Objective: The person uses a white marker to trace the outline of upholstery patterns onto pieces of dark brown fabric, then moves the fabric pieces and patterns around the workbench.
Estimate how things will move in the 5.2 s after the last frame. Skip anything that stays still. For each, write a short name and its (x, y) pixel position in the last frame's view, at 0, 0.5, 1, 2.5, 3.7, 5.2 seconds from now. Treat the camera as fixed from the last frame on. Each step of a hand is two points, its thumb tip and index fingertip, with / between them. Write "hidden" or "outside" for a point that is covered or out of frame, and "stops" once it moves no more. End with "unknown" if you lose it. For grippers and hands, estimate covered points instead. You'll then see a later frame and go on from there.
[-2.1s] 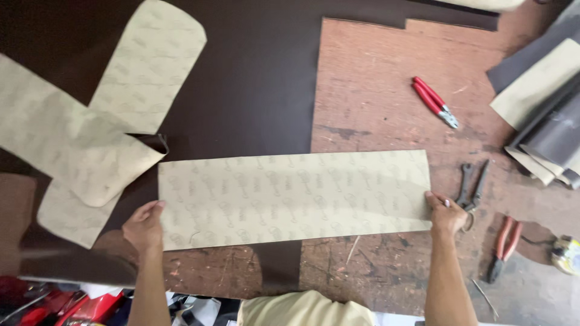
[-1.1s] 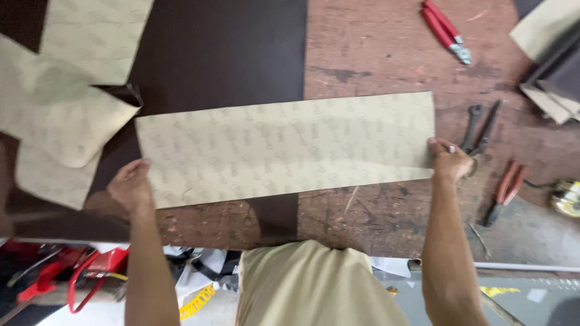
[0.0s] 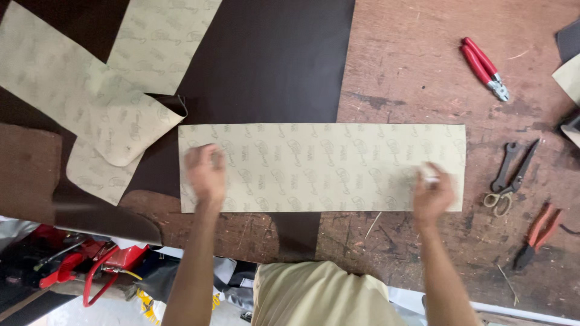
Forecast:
white marker: (431, 179) (336, 196) (335, 194) (333, 191) (334, 193) (366, 221)
left hand: (223, 155)/(217, 149) (337, 133)/(338, 122) (329, 139)/(335, 127) (329, 123)/(329, 122) (330, 126)/(331, 120) (339, 208)/(341, 204)
right hand: (426, 170)/(428, 166) (330, 184)/(331, 168) (328, 182)/(330, 166) (327, 179)/(329, 163) (329, 183)/(332, 168) (353, 214)/(355, 206)

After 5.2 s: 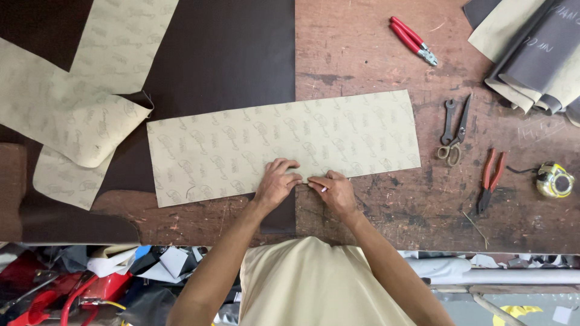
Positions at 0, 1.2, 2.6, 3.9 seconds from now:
rectangular beige-backed fabric panel: (285, 146) (279, 143) (277, 146) (276, 153)
white marker: (324, 189) (302, 180) (300, 183) (374, 204)
left hand: (298, 184)/(300, 180) (297, 176)/(296, 174) (296, 178)/(295, 176) (174, 183)/(142, 191)
right hand: (310, 186)/(311, 178) (306, 184)/(307, 178) (304, 185)/(304, 180) (378, 209)/(377, 204)

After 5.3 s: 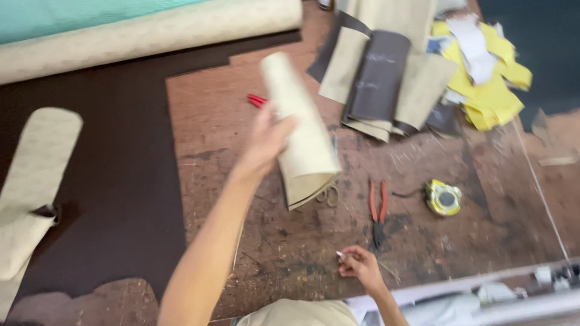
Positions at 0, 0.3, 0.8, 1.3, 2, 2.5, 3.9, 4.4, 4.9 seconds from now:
rectangular beige-backed fabric panel: (301, 131) (394, 20) (381, 71) stops
rectangular beige pattern piece: (20, 237) (20, 237) (20, 237) (20, 237) (20, 237) (20, 237) (20, 237) outside (101, 240)
white marker: (340, 254) (336, 254) (319, 248) (308, 241) (317, 237) hidden hidden (241, 255) (226, 256)
left hand: (295, 123)/(291, 105) (400, 34)/(396, 39) (218, 263)/(213, 259) (212, 275)/(209, 279) (214, 277)/(210, 282) (216, 277)/(212, 283) (165, 265)/(157, 262) (77, 227)/(74, 216) (112, 244)/(97, 227)
right hand: (346, 258)/(343, 255) (335, 250)/(332, 247) (324, 248)/(320, 248) (300, 241)/(306, 236) (303, 229)/(310, 229) (302, 228)/(309, 229) unknown

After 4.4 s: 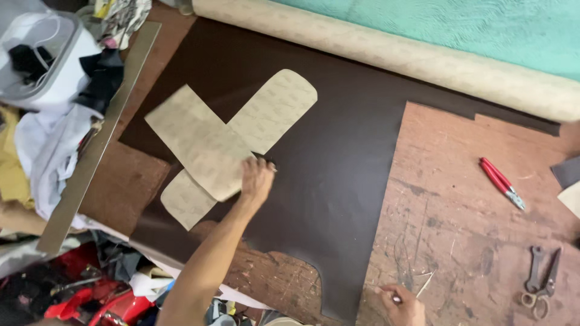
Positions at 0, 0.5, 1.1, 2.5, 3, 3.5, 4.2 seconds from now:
rectangular beige pattern piece: (204, 145) (301, 201) (303, 210) (352, 162) (361, 161) (357, 168) (357, 168)
white marker: (396, 299) (389, 292) (379, 284) (357, 281) (365, 277) (359, 298) outside
dark brown fabric sheet: (304, 158) (304, 158) (304, 158) (304, 158) (304, 158) (304, 158) (278, 162)
left hand: (267, 178)/(269, 168) (297, 214)/(292, 192) (292, 187)/(284, 179) (328, 214)/(336, 175) (336, 204)/(346, 167) (294, 246)/(297, 212) (262, 264)/(270, 254)
right hand: (379, 289)/(386, 283) (347, 271)/(343, 250) (369, 280)/(371, 267) (341, 273)/(352, 286) (351, 266)/(361, 276) (340, 303)/(358, 306) (336, 321)/outside

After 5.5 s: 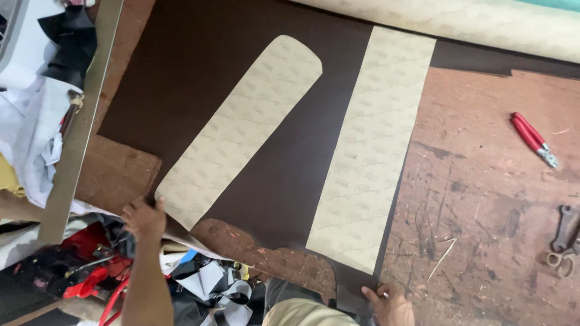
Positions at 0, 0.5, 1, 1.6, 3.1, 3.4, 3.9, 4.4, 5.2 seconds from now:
rectangular beige pattern piece: (372, 149) (372, 149) (372, 149) (372, 149) (399, 85) (396, 96) (380, 148) (401, 189) (413, 176)
white marker: (385, 294) (386, 293) (380, 274) hidden (367, 205) (366, 210) (376, 219) (406, 209) (406, 204)
dark brown fabric sheet: (281, 154) (296, 128) (296, 117) (290, 150) stops
beige-backed fabric roll: (453, 20) (453, 20) (453, 20) outside outside stops
left hand: (162, 199)/(139, 198) (171, 196)/(149, 192) unknown
right hand: (365, 290)/(382, 295) (366, 288)/(383, 295) (369, 264)/(379, 263) (359, 202)/(358, 188) (365, 208)/(370, 187) (366, 211)/(371, 192) (368, 212)/(378, 201) (377, 216)/(412, 196) (382, 210)/(409, 190)

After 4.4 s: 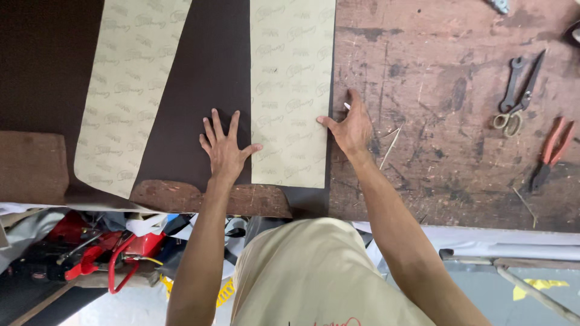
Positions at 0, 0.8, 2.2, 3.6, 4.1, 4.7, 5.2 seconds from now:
rectangular beige pattern piece: (290, 77) (291, 55) (297, 70) (298, 66) (299, 47) (300, 47) (302, 58)
white marker: (347, 106) (349, 101) (344, 70) (344, 59) hidden hidden (346, 58)
left hand: (265, 147)/(235, 114) (265, 149)/(236, 114) (272, 148)/(244, 112) (273, 147)/(242, 110) stops
right hand: (318, 120)/(353, 90) (324, 113)/(352, 85) (327, 86)/(336, 47) (329, 81)/(337, 41) (329, 78)/(338, 38) (330, 85)/(339, 43) (329, 89)/(339, 41)

